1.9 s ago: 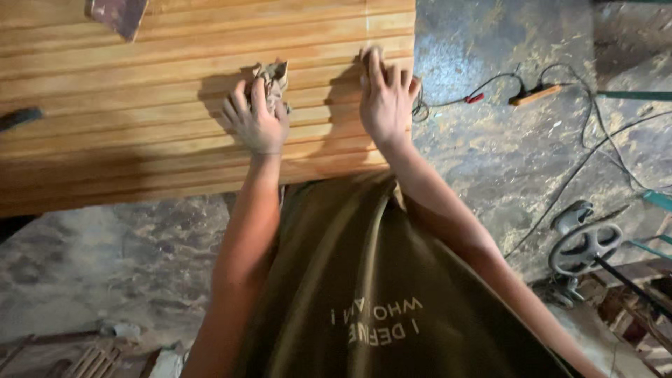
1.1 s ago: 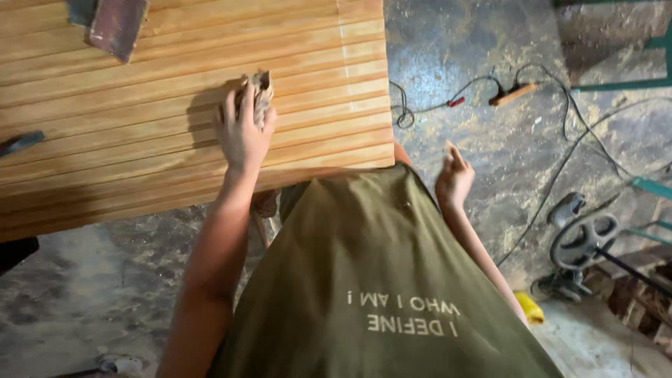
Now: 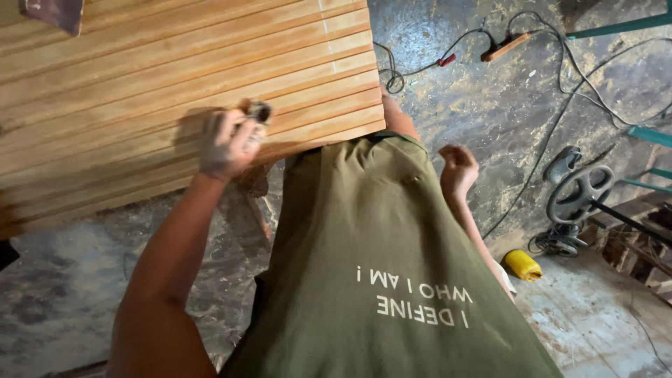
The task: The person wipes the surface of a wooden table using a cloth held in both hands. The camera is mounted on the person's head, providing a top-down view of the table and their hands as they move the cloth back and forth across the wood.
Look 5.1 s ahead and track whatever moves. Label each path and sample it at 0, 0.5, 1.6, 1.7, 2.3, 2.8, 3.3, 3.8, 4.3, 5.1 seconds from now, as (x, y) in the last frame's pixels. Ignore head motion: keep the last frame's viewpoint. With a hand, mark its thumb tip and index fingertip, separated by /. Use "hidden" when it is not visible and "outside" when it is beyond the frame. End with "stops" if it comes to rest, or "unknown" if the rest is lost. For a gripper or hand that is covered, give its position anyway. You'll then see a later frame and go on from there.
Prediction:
crumpled beige cloth: (253, 113) (347, 83) (266, 125) (265, 124) (210, 140) (212, 145) stops
small folded piece of sandpaper: (443, 152) (386, 94) (366, 95) (352, 97) (276, 124) (320, 111) (336, 110) (309, 114) (338, 110) (315, 117)
left hand: (263, 131)/(257, 126) (345, 101)/(342, 88) (281, 135)/(262, 127) (283, 136)/(263, 127) (228, 153)/(207, 145) (226, 156)/(209, 149) stops
right hand: (449, 154)/(450, 146) (392, 97)/(389, 91) (373, 98)/(371, 96) (363, 100)/(362, 98) (281, 124)/(263, 115) (335, 116)/(324, 108) (352, 105)/(342, 101) (327, 117)/(325, 115) (365, 107)/(362, 106) (335, 127)/(331, 121)

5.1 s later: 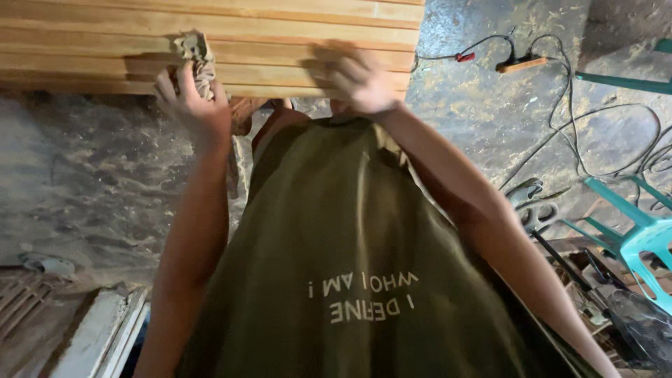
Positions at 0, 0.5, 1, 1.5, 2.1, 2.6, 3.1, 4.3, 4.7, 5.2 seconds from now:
crumpled beige cloth: (197, 58) (202, 56) (179, 54) (185, 53) (185, 51) (188, 51) (150, 71) (236, 53) (302, 52) (437, 93)
small folded piece of sandpaper: (330, 67) (289, 63) (335, 65) (365, 66) (346, 60) (363, 60) (302, 52) (376, 65) (495, 167) (456, 169)
left hand: (210, 80)/(189, 63) (216, 80)/(192, 60) (197, 78)/(172, 60) (203, 78)/(176, 56) (201, 79)/(177, 56) (205, 82)/(181, 61) (167, 94)/(145, 85) (245, 77)/(232, 57) (309, 79)/(310, 62) (433, 88)/(434, 80)
right hand: (347, 86)/(345, 77) (307, 76)/(294, 64) (341, 70)/(335, 63) (360, 71)/(352, 60) (349, 65)/(340, 50) (367, 65)/(357, 54) (313, 64)/(295, 47) (385, 76)/(383, 49) (499, 175)/(496, 176) (454, 167)/(454, 178)

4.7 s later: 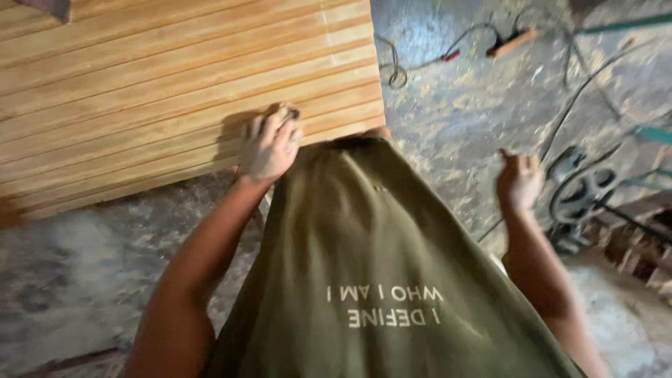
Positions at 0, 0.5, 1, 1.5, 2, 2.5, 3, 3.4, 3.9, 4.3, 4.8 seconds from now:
crumpled beige cloth: (284, 114) (414, 108) (243, 133) (45, 178) (167, 144) (166, 148) (164, 149) (165, 146) (165, 146) (161, 145) (157, 145)
small folded piece of sandpaper: (504, 154) (464, 167) (435, 123) (373, 113) (294, 110) (375, 92) (374, 99) (286, 121) (303, 112) (284, 110) (534, 76)
left hand: (296, 133)/(293, 120) (409, 105)/(408, 98) (243, 141)/(240, 138) (62, 180)/(45, 180) (180, 155)/(160, 151) (182, 157)/(159, 152) (180, 158)/(157, 154) (182, 158)/(158, 151) (181, 156)/(157, 150) (179, 156)/(155, 149) (173, 154)/(151, 148)
right hand: (510, 161)/(508, 163) (462, 166)/(466, 176) (434, 123)/(440, 129) (380, 115)/(380, 116) (296, 117)/(284, 110) (377, 94)/(367, 90) (375, 108)/(370, 99) (304, 133)/(289, 120) (327, 129)/(311, 115) (297, 122)/(284, 111) (532, 87)/(526, 82)

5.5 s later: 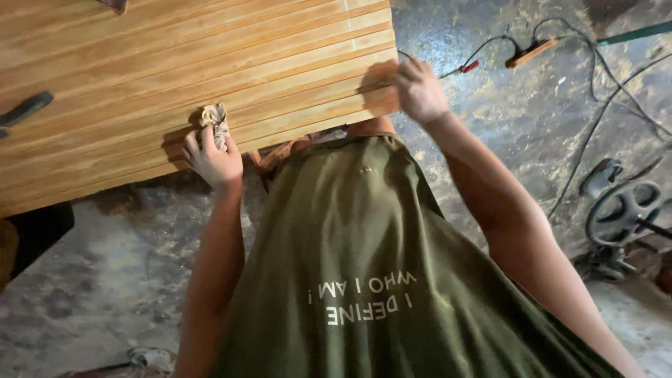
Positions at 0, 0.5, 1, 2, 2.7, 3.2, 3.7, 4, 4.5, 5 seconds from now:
crumpled beige cloth: (216, 123) (222, 121) (222, 121) (225, 121) (230, 121) (230, 119) (231, 123) (208, 140) (216, 136) (334, 93)
small folded piece of sandpaper: (392, 80) (385, 81) (397, 79) (402, 75) (330, 105) (315, 106) (271, 119) (309, 107) (385, 84) (463, 151)
left hand: (226, 136)/(211, 124) (234, 134)/(218, 123) (235, 134)/(219, 123) (239, 135)/(222, 123) (242, 133)/(226, 122) (243, 135)/(226, 122) (241, 140)/(225, 127) (222, 150)/(203, 145) (230, 150)/(212, 141) (337, 103)/(335, 94)
right hand: (403, 83)/(396, 80) (394, 90)/(389, 85) (400, 90)/(397, 82) (398, 85)/(397, 80) (349, 116)/(342, 103) (338, 113)/(328, 103) (280, 122)/(281, 114) (301, 117)/(295, 108) (394, 91)/(381, 84) (467, 151)/(470, 160)

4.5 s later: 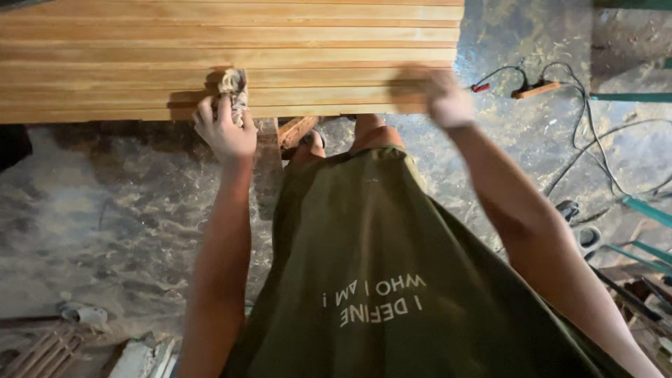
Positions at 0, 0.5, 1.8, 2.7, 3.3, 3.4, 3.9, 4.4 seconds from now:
crumpled beige cloth: (235, 91) (374, 79) (304, 83) (295, 86) (255, 97) (256, 97) (258, 100) (259, 102)
small folded piece of sandpaper: (422, 84) (470, 168) (469, 117) (440, 64) (294, 64) (304, 61) (287, 63) (385, 81)
left hand: (246, 111)/(229, 96) (375, 91)/(375, 81) (312, 89)/(313, 86) (294, 97)/(290, 93) (254, 100)/(238, 86) (255, 101)/(240, 86) (256, 102)/(239, 87) (257, 104)/(241, 93)
right hand: (429, 94)/(418, 84) (475, 169)/(475, 178) (469, 117)/(473, 124) (449, 70)/(445, 65) (310, 77)/(295, 57) (324, 78)/(309, 59) (298, 74)/(288, 50) (384, 74)/(372, 55)

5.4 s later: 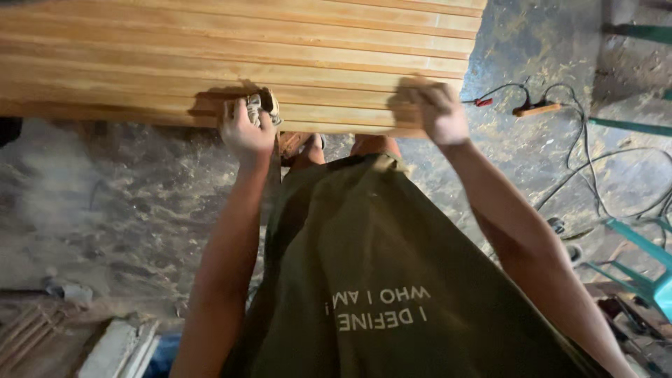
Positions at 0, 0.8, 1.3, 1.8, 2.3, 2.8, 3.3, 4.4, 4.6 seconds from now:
crumpled beige cloth: (260, 107) (250, 103) (254, 107) (269, 105) (207, 105) (213, 100) (217, 138) (313, 67) (522, 100)
small folded piece of sandpaper: (412, 92) (534, 113) (445, 91) (325, 75) (426, 86) (354, 82) (158, 54) (476, 186) (497, 181)
left hand: (261, 111)/(243, 98) (254, 112)/(234, 97) (253, 110)/(231, 95) (269, 109)/(251, 98) (209, 107)/(186, 103) (211, 104)/(185, 96) (209, 139)/(194, 142) (338, 67)/(326, 54) (531, 110)/(530, 118)
right hand: (405, 98)/(397, 89) (529, 116)/(522, 111) (454, 91)/(452, 89) (334, 79)/(322, 72) (425, 88)/(413, 77) (351, 81)/(336, 66) (170, 82)/(170, 79) (477, 183)/(480, 186) (499, 179)/(501, 182)

